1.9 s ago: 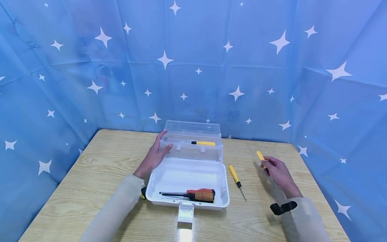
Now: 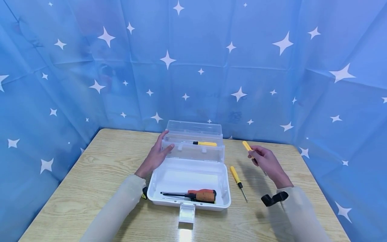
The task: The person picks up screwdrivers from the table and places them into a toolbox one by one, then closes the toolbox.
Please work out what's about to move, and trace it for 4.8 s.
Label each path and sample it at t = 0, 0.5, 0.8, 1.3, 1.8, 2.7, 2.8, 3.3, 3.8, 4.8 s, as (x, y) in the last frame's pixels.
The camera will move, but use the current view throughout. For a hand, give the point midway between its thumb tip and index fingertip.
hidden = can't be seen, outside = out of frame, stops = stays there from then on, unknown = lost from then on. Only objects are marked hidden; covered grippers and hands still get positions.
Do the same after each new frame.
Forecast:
yellow-handled screwdriver: (251, 151) (246, 149) (244, 147) (242, 146) (239, 142) (229, 136) (227, 135) (221, 133) (214, 130) (204, 131)
right hand: (254, 149) (248, 147) (246, 145) (244, 144) (241, 140) (233, 134) (231, 134) (224, 132) (218, 131) (208, 132)

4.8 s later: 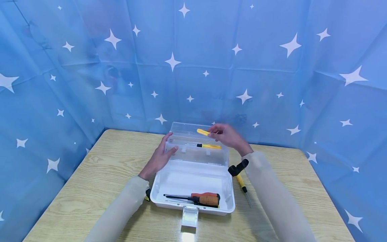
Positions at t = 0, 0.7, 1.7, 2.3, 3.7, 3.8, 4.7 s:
yellow-handled screwdriver: (208, 134) (204, 137) (201, 142) stops
right hand: (212, 134) (208, 136) (207, 142) (207, 142) (212, 136) (212, 136) (222, 135)

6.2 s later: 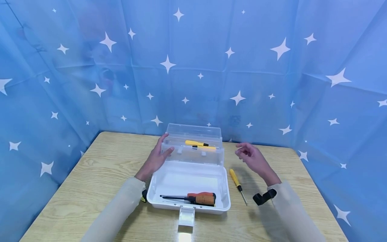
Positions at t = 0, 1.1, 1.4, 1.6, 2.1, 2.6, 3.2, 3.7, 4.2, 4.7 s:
right hand: (241, 149) (242, 166) (242, 167) (242, 169) (241, 171) stops

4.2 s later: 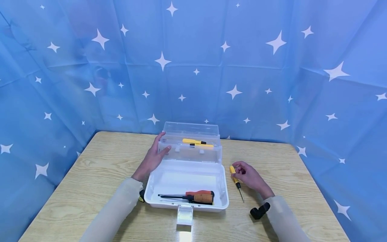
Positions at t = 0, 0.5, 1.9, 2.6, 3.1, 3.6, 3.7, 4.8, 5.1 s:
yellow-handled screwdriver: (236, 180) (237, 178) (239, 175) (242, 173) (243, 172) (243, 168) (243, 167) (240, 157) (238, 154)
right hand: (238, 170) (239, 169) (240, 167) (242, 164) (243, 162) (244, 159) (244, 158) (241, 150) (239, 147)

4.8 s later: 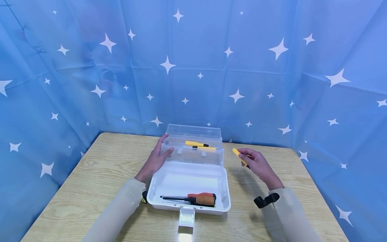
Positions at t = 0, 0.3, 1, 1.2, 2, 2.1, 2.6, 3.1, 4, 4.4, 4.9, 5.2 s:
yellow-handled screwdriver: (242, 159) (240, 157) (235, 151) (233, 149) (224, 141) (223, 140) (214, 135) (209, 134) (202, 137) (200, 137) (198, 138) (198, 139)
right hand: (243, 153) (241, 150) (235, 146) (233, 144) (224, 137) (223, 136) (214, 133) (209, 132) (201, 135) (199, 135) stops

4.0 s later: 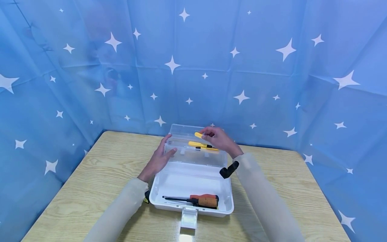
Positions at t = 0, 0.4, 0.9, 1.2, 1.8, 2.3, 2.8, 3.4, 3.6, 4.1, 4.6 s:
left hand: (178, 140) (178, 141) (178, 141) (178, 141) (178, 141) (178, 141) (178, 141) (167, 138) (164, 137) (167, 141) (170, 141)
right hand: (204, 136) (203, 136) (201, 137) (201, 138) (202, 138) (203, 138) (207, 136) (229, 131) (235, 135) (234, 142) (237, 143)

